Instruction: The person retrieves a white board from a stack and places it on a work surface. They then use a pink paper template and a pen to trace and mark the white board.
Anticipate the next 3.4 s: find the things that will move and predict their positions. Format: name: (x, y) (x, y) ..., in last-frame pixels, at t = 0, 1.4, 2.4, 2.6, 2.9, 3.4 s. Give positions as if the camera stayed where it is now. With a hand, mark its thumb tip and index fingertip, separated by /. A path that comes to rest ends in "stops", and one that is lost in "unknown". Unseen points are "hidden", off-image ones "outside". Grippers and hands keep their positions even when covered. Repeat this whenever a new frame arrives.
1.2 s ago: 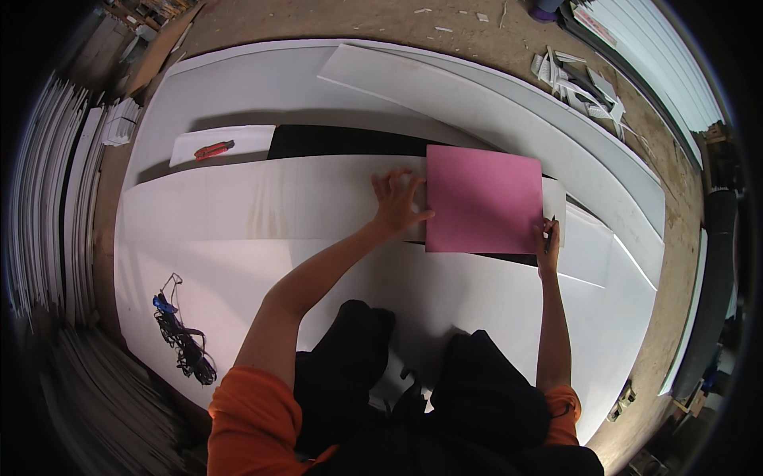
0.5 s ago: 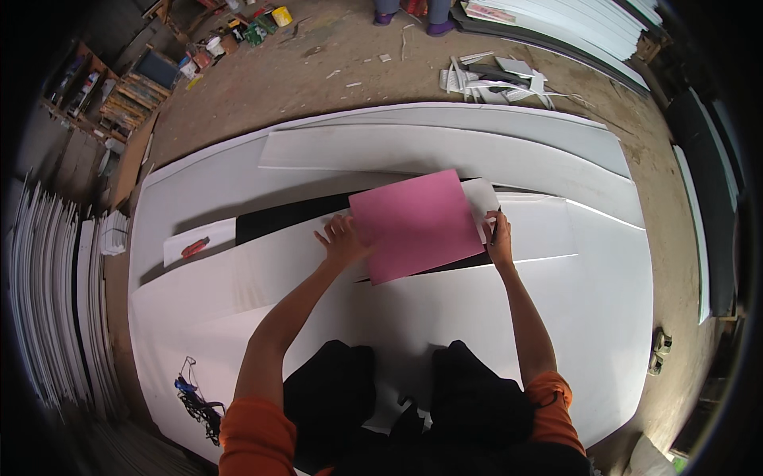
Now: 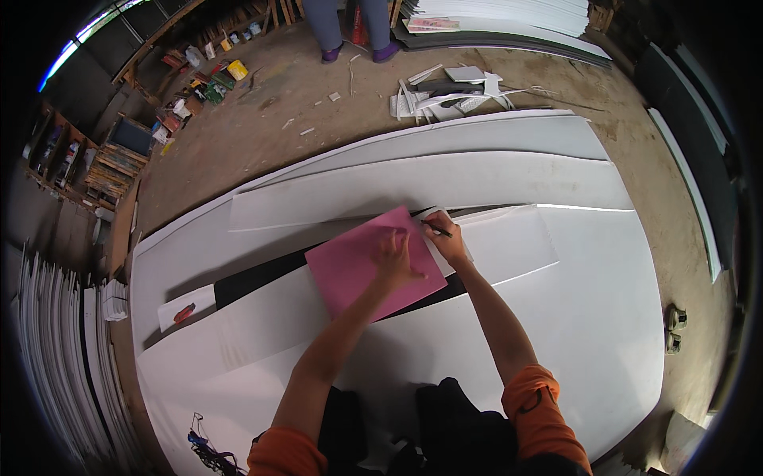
black pen: (436, 228) (423, 226) (450, 278) (451, 281) (456, 288) (455, 276)
left hand: (423, 279)/(406, 233) (423, 282)/(406, 234) (426, 283)/(402, 233) (426, 283)/(402, 232) (428, 282)/(405, 232) (390, 299)/(367, 278)
right hand: (428, 228)/(429, 219) (417, 225)/(419, 220) (444, 277)/(446, 272) (445, 281)/(447, 275) (451, 292)/(454, 283) (452, 274)/(452, 263)

